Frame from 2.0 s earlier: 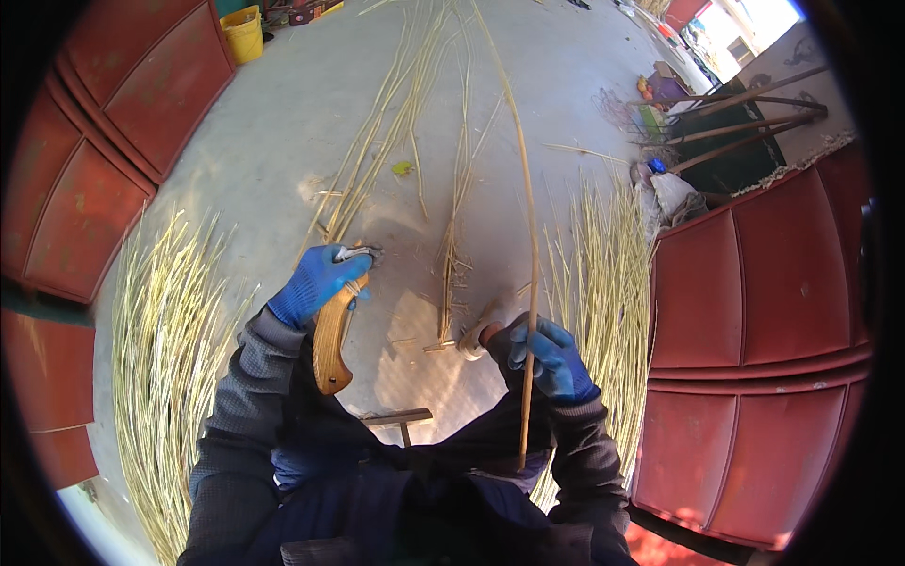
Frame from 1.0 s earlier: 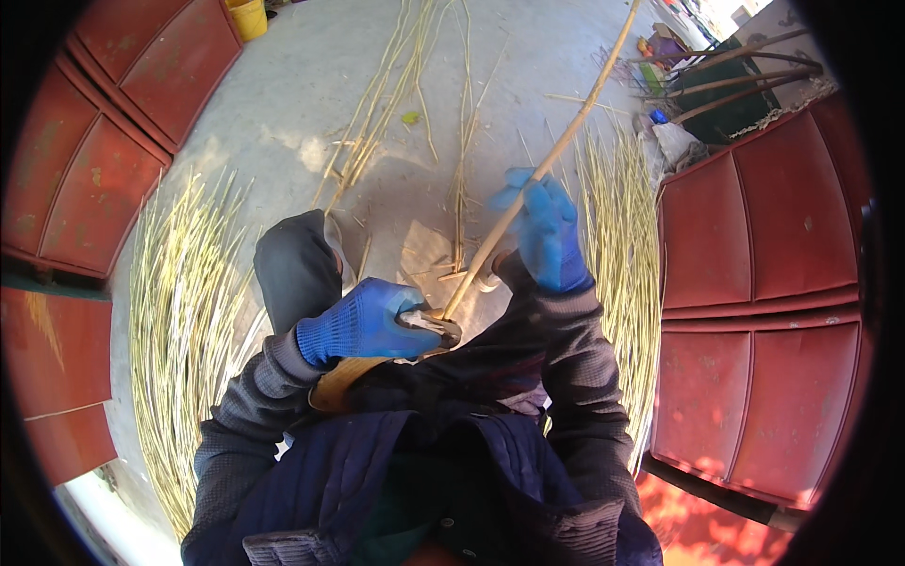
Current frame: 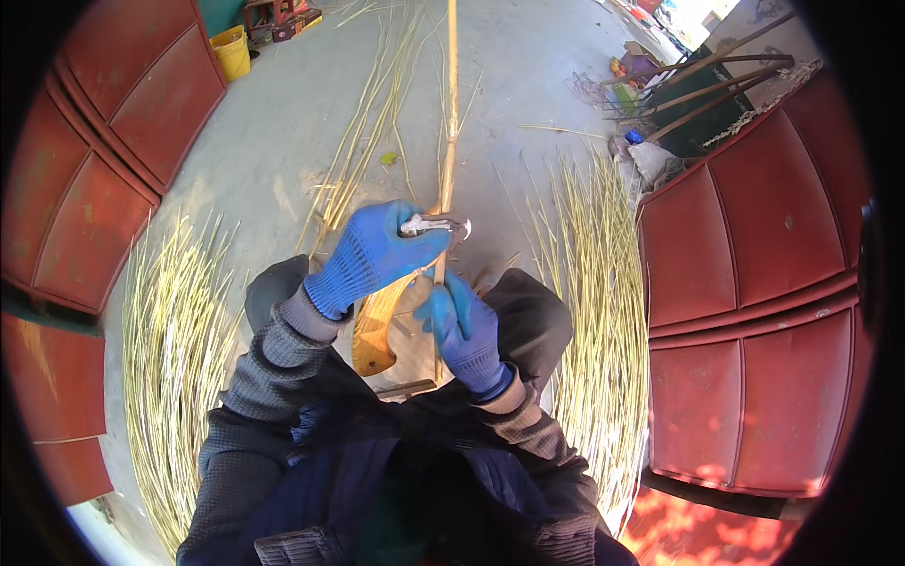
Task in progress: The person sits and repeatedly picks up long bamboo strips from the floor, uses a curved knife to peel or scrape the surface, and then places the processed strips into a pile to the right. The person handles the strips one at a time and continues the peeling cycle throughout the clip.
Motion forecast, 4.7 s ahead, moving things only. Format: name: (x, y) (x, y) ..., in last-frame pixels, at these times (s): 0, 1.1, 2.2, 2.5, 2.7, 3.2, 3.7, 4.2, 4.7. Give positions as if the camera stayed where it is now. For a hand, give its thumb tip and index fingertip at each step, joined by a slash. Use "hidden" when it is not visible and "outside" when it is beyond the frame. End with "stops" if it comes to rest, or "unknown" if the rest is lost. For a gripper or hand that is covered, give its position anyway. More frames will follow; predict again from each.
curved wooden-handled knife: (387, 294) (365, 188) (437, 292) (347, 203) (286, 162) (246, 158) (359, 249) (320, 244) (364, 270)
long bamboo strip: (451, 147) (430, 216) (456, 205) (420, 256) (398, 287) (538, 291) (593, 332) hidden hidden
left hand: (440, 240)/(420, 236) (393, 147)/(397, 137) (457, 220)/(461, 229) (360, 157)/(364, 150) (294, 116)/(299, 113) (250, 108)/(263, 106) (400, 210)/(400, 222) (354, 219)/(356, 219) (394, 231)/(388, 242)
right hand: (442, 283)/(443, 269) (522, 441)/(524, 424) (510, 389)/(509, 368) (521, 481)/(527, 471) (536, 529)/(536, 529) (590, 505)/(592, 503) (587, 464)/(584, 467) (578, 468)/(578, 471) (600, 287)/(605, 289)

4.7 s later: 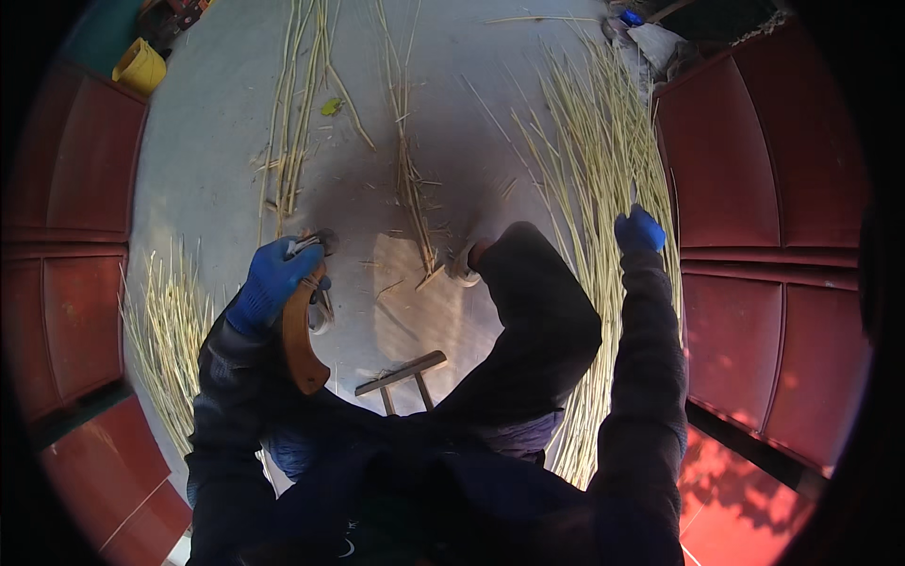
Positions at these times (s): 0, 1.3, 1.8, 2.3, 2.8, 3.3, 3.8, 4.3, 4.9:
curved wooden-handled knife: (298, 314) (280, 327) (328, 461) (324, 474) (373, 461) (350, 409) (246, 254) (321, 286) (378, 335)
long bamboo strip: hidden (403, 121) (383, 185) (364, 234) (423, 322) (369, 160) (348, 278) (345, 237) (370, 220)
left hand: (318, 250)/(319, 262) (296, 261)/(299, 269) (366, 437)/(354, 410) (365, 452)/(345, 422) (391, 469)/(372, 443) (389, 352)/(371, 320) (232, 178)/(235, 146) (322, 212)/(329, 200) (375, 245)/(386, 237)
right hand: (620, 220)/(628, 223) (430, 223)/(415, 221) (395, 291)/(363, 269) (359, 351)/(347, 324) (422, 194)/(326, 182) (408, 374)/(406, 354) (548, 476)/(550, 464) (489, 416)/(495, 405) (476, 396)/(474, 374)

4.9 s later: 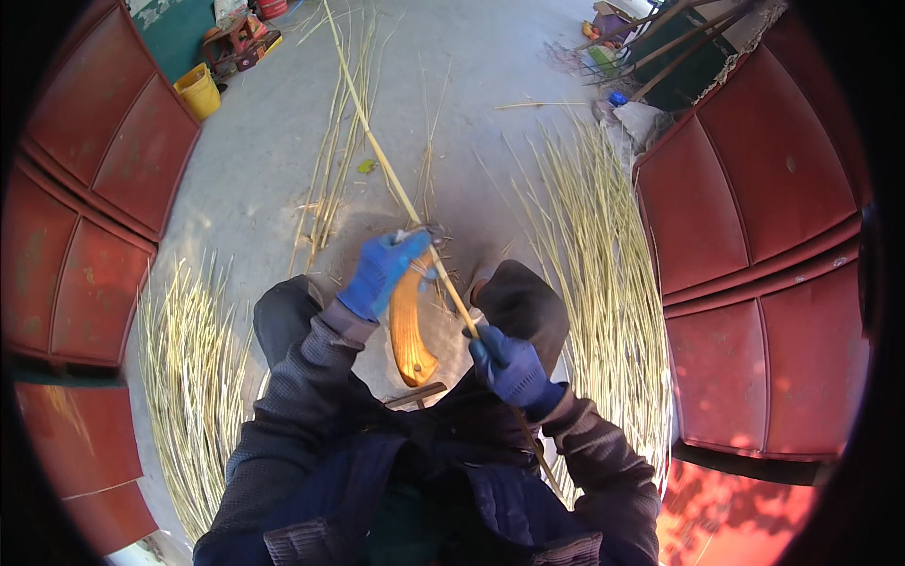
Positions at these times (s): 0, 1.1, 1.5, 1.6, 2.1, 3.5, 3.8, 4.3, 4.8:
curved wooden-handled knife: (404, 306) (253, 196) (194, 178) (185, 183) (303, 247) (319, 291) (325, 289) (322, 303) (317, 292)
long bamboo strip: (413, 215) (372, 307) (388, 335) (472, 291) (612, 323) hidden hidden hidden hidden
left hand: (415, 232)/(419, 235) (261, 148)/(267, 139) (194, 136)/(206, 132) (179, 140)/(191, 135) (328, 196)/(340, 198) (343, 265)/(344, 271) (329, 294)/(334, 285) (343, 283)/(340, 281) (326, 298)/(328, 285)
right hand: (478, 362)/(477, 343) (557, 522)/(560, 518) (587, 531)/(587, 527) (603, 532)/(604, 530) (614, 464)/(613, 468) (466, 239)/(473, 238) (448, 280)/(451, 278) (455, 307)/(461, 307) (439, 279)/(446, 278)

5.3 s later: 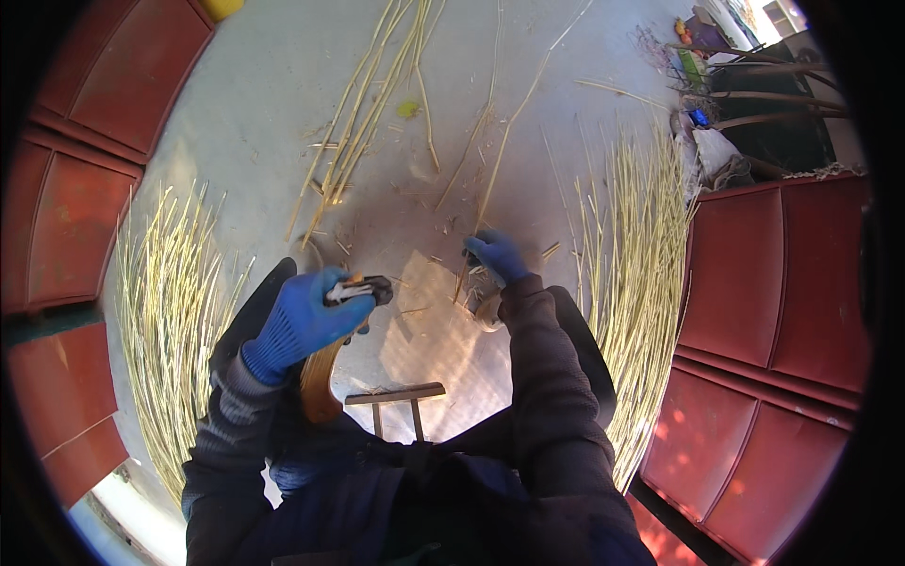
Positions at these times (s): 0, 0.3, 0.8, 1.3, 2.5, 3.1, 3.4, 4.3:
curved wooden-handled knife: (325, 351) (354, 431) (352, 478) (347, 477) (164, 288) (325, 393) (161, 274) (331, 326)
long bamboo strip: (511, 125) (577, 153) (577, 245) (542, 326) (298, 448) (287, 263) (323, 406) (652, 480)
left hand: (368, 306)/(358, 295) (417, 401)/(409, 377) (420, 463)/(405, 437) (405, 457)/(379, 435) (120, 218)/(147, 201) (306, 308)/(336, 298) (118, 215)/(139, 197) (378, 258)/(394, 259)
right hand: (466, 244)/(465, 246) (513, 259)/(500, 250) (469, 380)/(460, 357) (440, 391)/(428, 375) (517, 523)/(518, 518) (390, 409)/(396, 392) (529, 481)/(524, 478) (584, 483)/(583, 485)

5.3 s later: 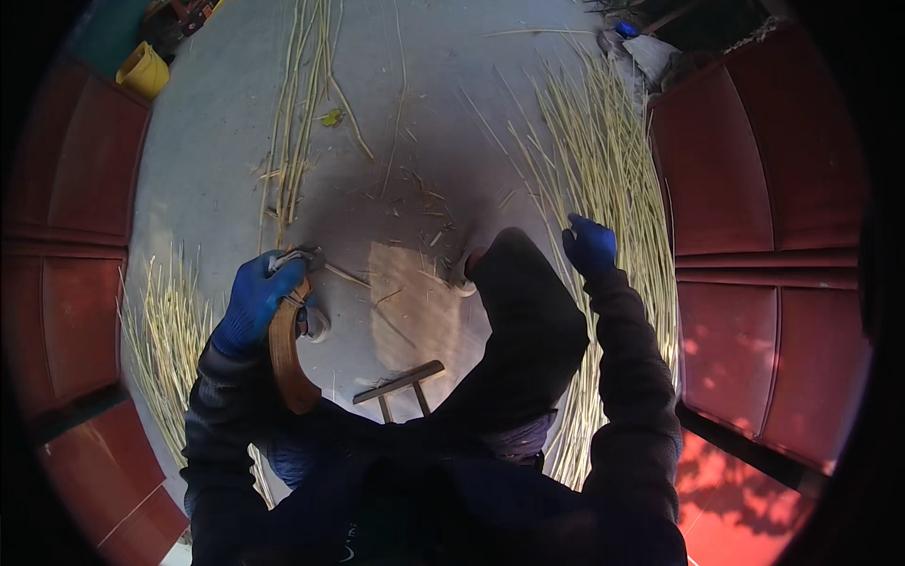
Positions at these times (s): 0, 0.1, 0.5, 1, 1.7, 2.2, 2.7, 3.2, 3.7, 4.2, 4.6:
curved wooden-handled knife: (284, 337) (273, 320) (232, 308) (235, 322) (316, 432) (318, 462) (320, 465) (316, 445) (226, 378) (228, 364) (210, 347)
thin bent bamboo strip: (403, 91) (403, 91) (403, 91) (355, 117) (322, 113) (313, 269) (321, 303) (190, 306) (182, 360) (198, 335) (190, 333)
left hand: (297, 262)/(311, 269) (283, 260)/(293, 265) (236, 300)/(243, 295) (241, 291)/(245, 283) (351, 399)/(340, 370) (352, 441)/(329, 424) (355, 448)/(328, 426) (328, 404)/(309, 382) (177, 322)/(183, 301) (177, 293)/(200, 287) (166, 289)/(177, 274)
right hand: (564, 233)/(569, 222) (509, 189)/(514, 177) (385, 190)/(403, 179) (410, 220)/(412, 223) (348, 316)/(332, 306) (356, 411)/(338, 400) (339, 412)/(331, 396) (349, 428)/(350, 415) (408, 446)/(394, 438) (440, 451)/(423, 420) (391, 420)/(378, 401)

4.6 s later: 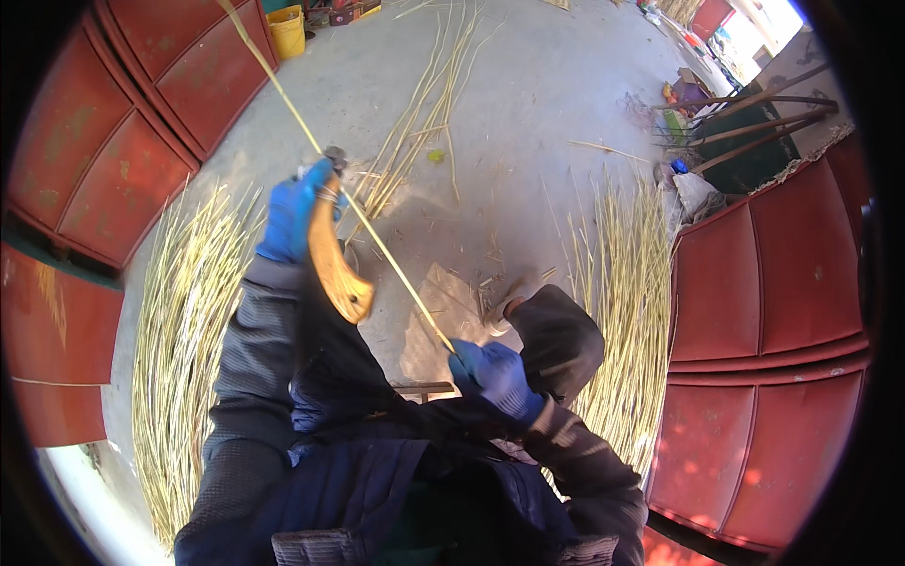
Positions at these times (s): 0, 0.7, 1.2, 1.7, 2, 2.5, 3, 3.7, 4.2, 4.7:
curved wooden-handled knife: (325, 243) (216, 193) (390, 284) (369, 258) (391, 288) (329, 234) (296, 221) (316, 182) (317, 179) (309, 182)
thin bent bamboo strip: (353, 207) (585, 276) (609, 378) hidden hidden hidden hidden hidden hidden hidden
bunch of unpeeled bamboo strips: (421, 110) (421, 110) (421, 110) (421, 110) (421, 110) (421, 110) (390, 137) (442, 161) (425, 150) (455, 155)
left hand: (329, 175)/(333, 175) (214, 129)/(228, 129) (432, 225)/(431, 236) (408, 228)/(413, 229) (427, 238)/(426, 246) (336, 182)/(343, 199) (298, 214)/(303, 220) (316, 165)/(311, 192) (315, 168)/(315, 185) (310, 170)/(307, 189)
right hand: (455, 363)/(455, 340) (639, 443)/(641, 435) (591, 481)/(589, 483) outside (574, 537)/(578, 540) (528, 241)/(532, 229) (336, 240)/(341, 232) (469, 186)/(494, 186) (390, 195)/(427, 183) (445, 217)/(455, 214)

